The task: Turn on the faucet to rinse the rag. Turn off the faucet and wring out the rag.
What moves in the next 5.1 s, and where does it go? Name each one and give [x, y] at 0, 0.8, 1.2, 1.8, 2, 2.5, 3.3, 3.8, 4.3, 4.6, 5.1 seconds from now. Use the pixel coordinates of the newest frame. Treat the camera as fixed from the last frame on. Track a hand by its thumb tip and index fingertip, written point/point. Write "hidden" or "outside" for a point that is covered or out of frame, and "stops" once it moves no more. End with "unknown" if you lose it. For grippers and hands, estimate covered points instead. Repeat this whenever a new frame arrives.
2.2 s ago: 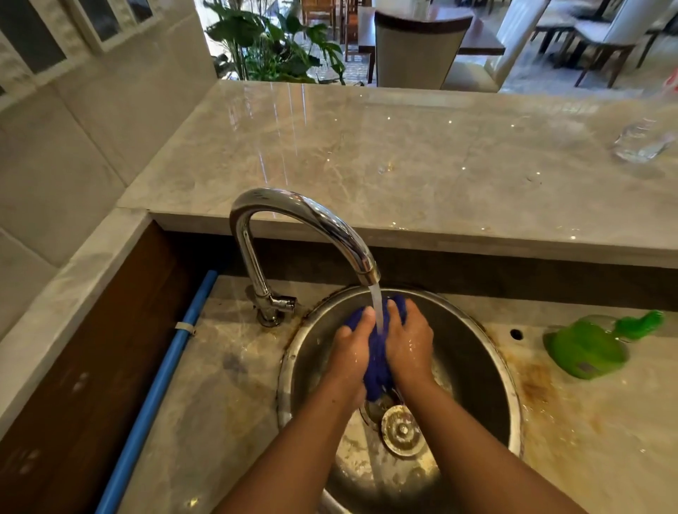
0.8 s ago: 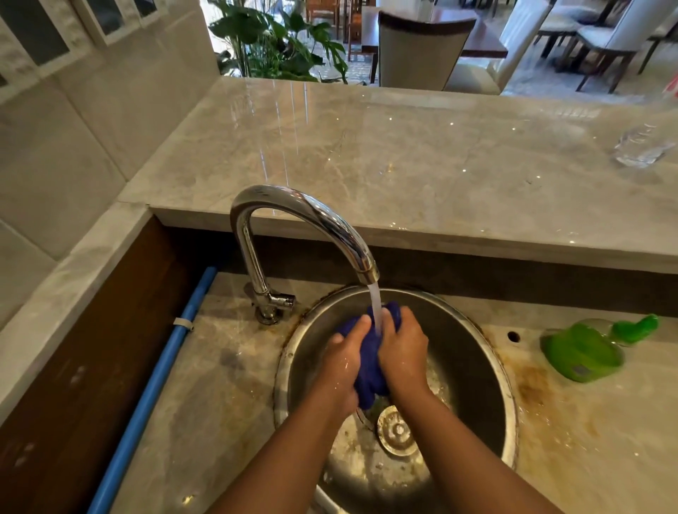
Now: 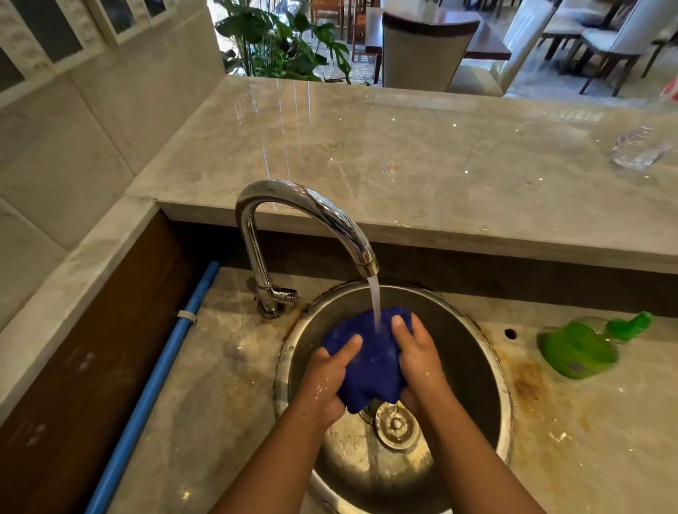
blue rag: [370, 360] [344, 366] [323, 376] [313, 385] [312, 385] [333, 371] [395, 381] [388, 394] [399, 359] [403, 386] [409, 373]
left hand: [366, 340]/[364, 336] [339, 348]/[343, 343] [314, 355]/[322, 351] [303, 364]/[312, 360] [301, 365]/[311, 361] [324, 352]/[337, 349] [369, 360]/[371, 346] [357, 380]/[363, 351] [352, 356]/[366, 315] [340, 365]/[373, 366] [378, 371]/[390, 319]
right hand: [392, 318]/[381, 318] [364, 300]/[362, 309] [294, 304]/[298, 279] [291, 296]/[288, 289] [293, 285]/[288, 292] [358, 312]/[334, 336] [428, 349]/[411, 347] [426, 383]/[409, 365] [453, 364]/[434, 335] [471, 352]/[443, 350] [435, 390]/[445, 335]

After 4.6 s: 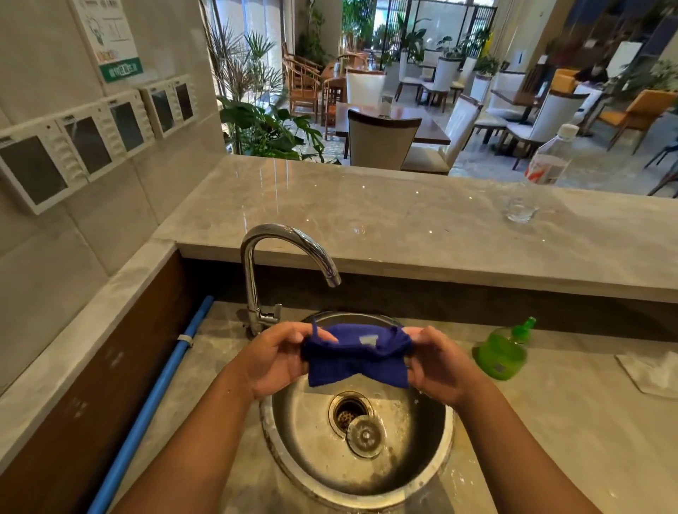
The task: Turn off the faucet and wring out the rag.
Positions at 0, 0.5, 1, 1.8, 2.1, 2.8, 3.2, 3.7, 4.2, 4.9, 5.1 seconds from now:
blue rag: [357, 355] [362, 349] [374, 344] [403, 341] [424, 308] [384, 302] [375, 285] [369, 301] [373, 293] [371, 303] [367, 310]
left hand: [315, 337]/[336, 340] [340, 347]/[346, 310] [378, 320]/[398, 286] [408, 311]/[419, 308] [433, 272]/[456, 262] [404, 269]/[404, 271] [396, 247]/[398, 260] [381, 262]/[382, 271] [388, 254]/[386, 266] [379, 262]/[373, 273] [374, 267]/[369, 278]
right hand: [401, 332]/[384, 334] [381, 363]/[386, 326] [354, 350]/[349, 330] [380, 342]/[369, 341] [427, 292]/[363, 315] [378, 313]/[367, 323] [358, 301]/[362, 319] [355, 307]/[363, 326] [365, 303]/[374, 329] [358, 308]/[367, 336] [356, 313]/[363, 339]

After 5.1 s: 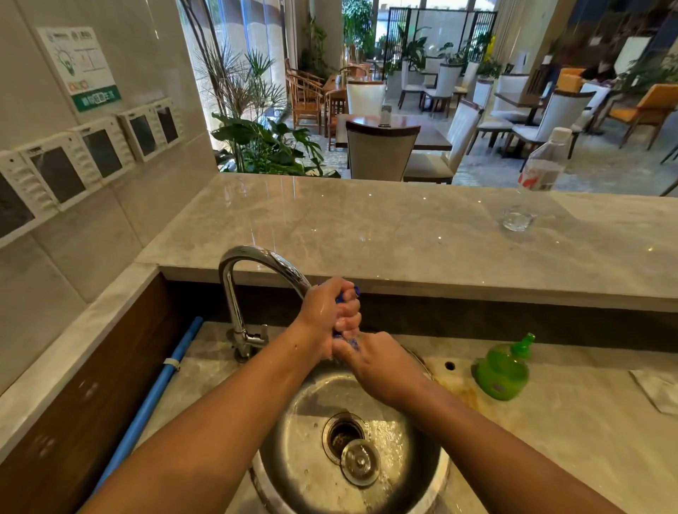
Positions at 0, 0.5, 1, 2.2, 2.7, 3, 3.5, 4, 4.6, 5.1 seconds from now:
blue rag: [344, 334] [346, 324] [339, 356] [338, 407] [346, 415] [333, 425] [339, 450] [320, 443] [225, 502] outside
left hand: [352, 288]/[345, 300] [356, 282]/[355, 295] [322, 294]/[352, 300] [290, 329]/[348, 351] [326, 424]/[337, 398] [315, 422]/[333, 393] [325, 435]/[346, 413] [280, 435]/[296, 410] [207, 469]/[202, 472] [161, 503]/[153, 471]
right hand: [331, 338]/[341, 365] [337, 336]/[345, 361] [328, 380]/[339, 357] [337, 417]/[332, 390] [358, 401]/[351, 389] [364, 407]/[338, 412] [345, 433]/[325, 425] [348, 425]/[357, 417] [254, 492]/[257, 470] [216, 505]/[219, 484]

